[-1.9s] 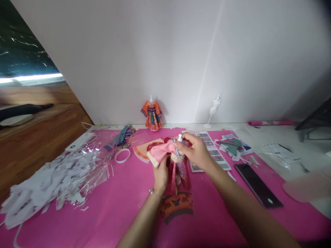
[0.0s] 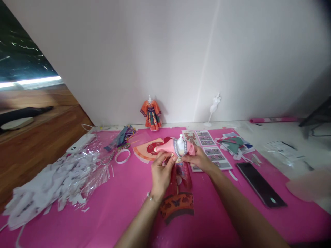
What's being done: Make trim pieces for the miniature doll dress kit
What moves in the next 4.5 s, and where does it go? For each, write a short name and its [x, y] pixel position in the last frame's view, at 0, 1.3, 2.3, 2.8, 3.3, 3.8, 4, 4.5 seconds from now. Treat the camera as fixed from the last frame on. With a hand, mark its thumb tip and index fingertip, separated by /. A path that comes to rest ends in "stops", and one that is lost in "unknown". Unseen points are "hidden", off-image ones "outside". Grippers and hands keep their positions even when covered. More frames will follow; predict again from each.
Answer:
mini mannequin in pink dress: [181, 164] [179, 164] [178, 165] [178, 165] [179, 163] [177, 164] [178, 163] [171, 150]
left hand: [176, 156]/[175, 156] [170, 155]/[171, 153] [178, 162]/[173, 156] [178, 156]/[172, 137] [181, 156]/[171, 140] [184, 158]/[174, 137] [181, 156]/[176, 139] [175, 136]/[170, 126]
right hand: [180, 158]/[178, 152] [185, 159]/[182, 152] [186, 152]/[189, 140] [181, 153]/[177, 138] [181, 152]/[178, 141] [188, 148]/[185, 137] [197, 152]/[194, 144] [200, 165]/[197, 162]

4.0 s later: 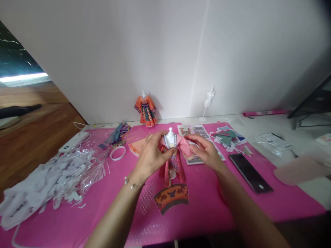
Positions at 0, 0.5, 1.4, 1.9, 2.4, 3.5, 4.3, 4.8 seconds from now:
mini mannequin in pink dress: [172, 157] [164, 145] [168, 106] [169, 110] stops
left hand: [174, 149]/[168, 134] [167, 130]/[162, 120] [169, 92]/[168, 91] [170, 97]/[169, 96] [171, 102]/[168, 94] [162, 124]/[163, 112] [146, 213]/[142, 197] [148, 204]/[150, 199]
right hand: [189, 145]/[186, 137] [193, 157]/[190, 155] unknown

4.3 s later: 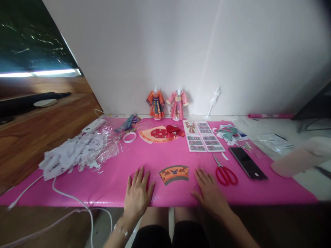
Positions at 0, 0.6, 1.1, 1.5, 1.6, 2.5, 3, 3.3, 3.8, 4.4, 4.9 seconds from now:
curved orange butterfly-print piece: [174, 174] [174, 174] [175, 172] [177, 166] [176, 166] [176, 163] stops
left hand: [151, 182]/[148, 171] [154, 175]/[155, 173] [162, 168]/[163, 169] [164, 161]/[167, 161] [168, 159]/[169, 158] [168, 158]/[169, 158] unknown
right hand: [193, 190]/[194, 173] [195, 178]/[192, 171] [189, 166]/[188, 167] [190, 162]/[188, 160] [190, 161]/[188, 160] [190, 159]/[188, 158] [188, 160]/[188, 149] [185, 163]/[185, 154] [215, 145]/[216, 144] [212, 143]/[217, 140] [219, 136]/[219, 136]

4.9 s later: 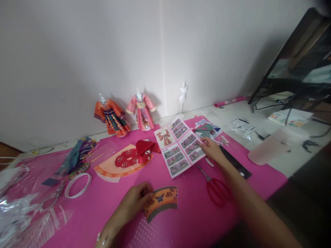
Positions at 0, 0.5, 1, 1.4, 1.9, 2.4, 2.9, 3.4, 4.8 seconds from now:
pink instruction sheet: [179, 145] [168, 175] [164, 185] [163, 188] [163, 188] [163, 188] [163, 188] [163, 187] [162, 185]
left hand: [153, 193]/[151, 196] [130, 179]/[141, 168] [139, 188]/[140, 170] [138, 188]/[137, 170] [138, 190]/[141, 179] [138, 190]/[142, 180] [138, 190]/[142, 181] [138, 191]/[142, 179] [135, 192]/[139, 184]
right hand: [200, 144]/[199, 143] [204, 186]/[205, 186] [200, 210]/[200, 213] [198, 215]/[195, 215] [199, 216]/[191, 206] [199, 216]/[189, 208] [199, 216]/[190, 208] [200, 213]/[199, 214] [198, 200]/[202, 204]

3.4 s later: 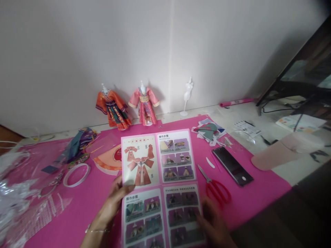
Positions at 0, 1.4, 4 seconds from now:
pink instruction sheet: [161, 185] [162, 181] [184, 142]
left hand: [135, 187]/[140, 174] [133, 188]/[137, 180] [150, 185]/[153, 179]
right hand: [197, 215]/[196, 215] [197, 201]/[200, 205] unknown

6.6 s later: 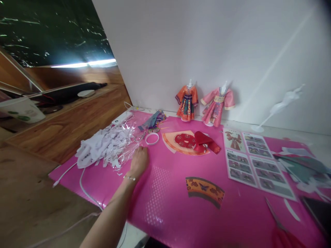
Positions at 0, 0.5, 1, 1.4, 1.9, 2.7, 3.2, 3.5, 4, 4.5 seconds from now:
thin strip of pearl beads: hidden hidden hidden hidden [141, 153] [141, 151] [159, 156] [192, 188] [203, 203] [206, 205]
left hand: [150, 152]/[148, 151] [143, 145]/[141, 144] [144, 145]/[141, 145] [143, 146]/[141, 146] [140, 147]/[140, 148] [137, 145]/[135, 148] [154, 154]/[149, 157] [187, 182]/[182, 185] [198, 194]/[194, 198] [200, 195]/[196, 200]

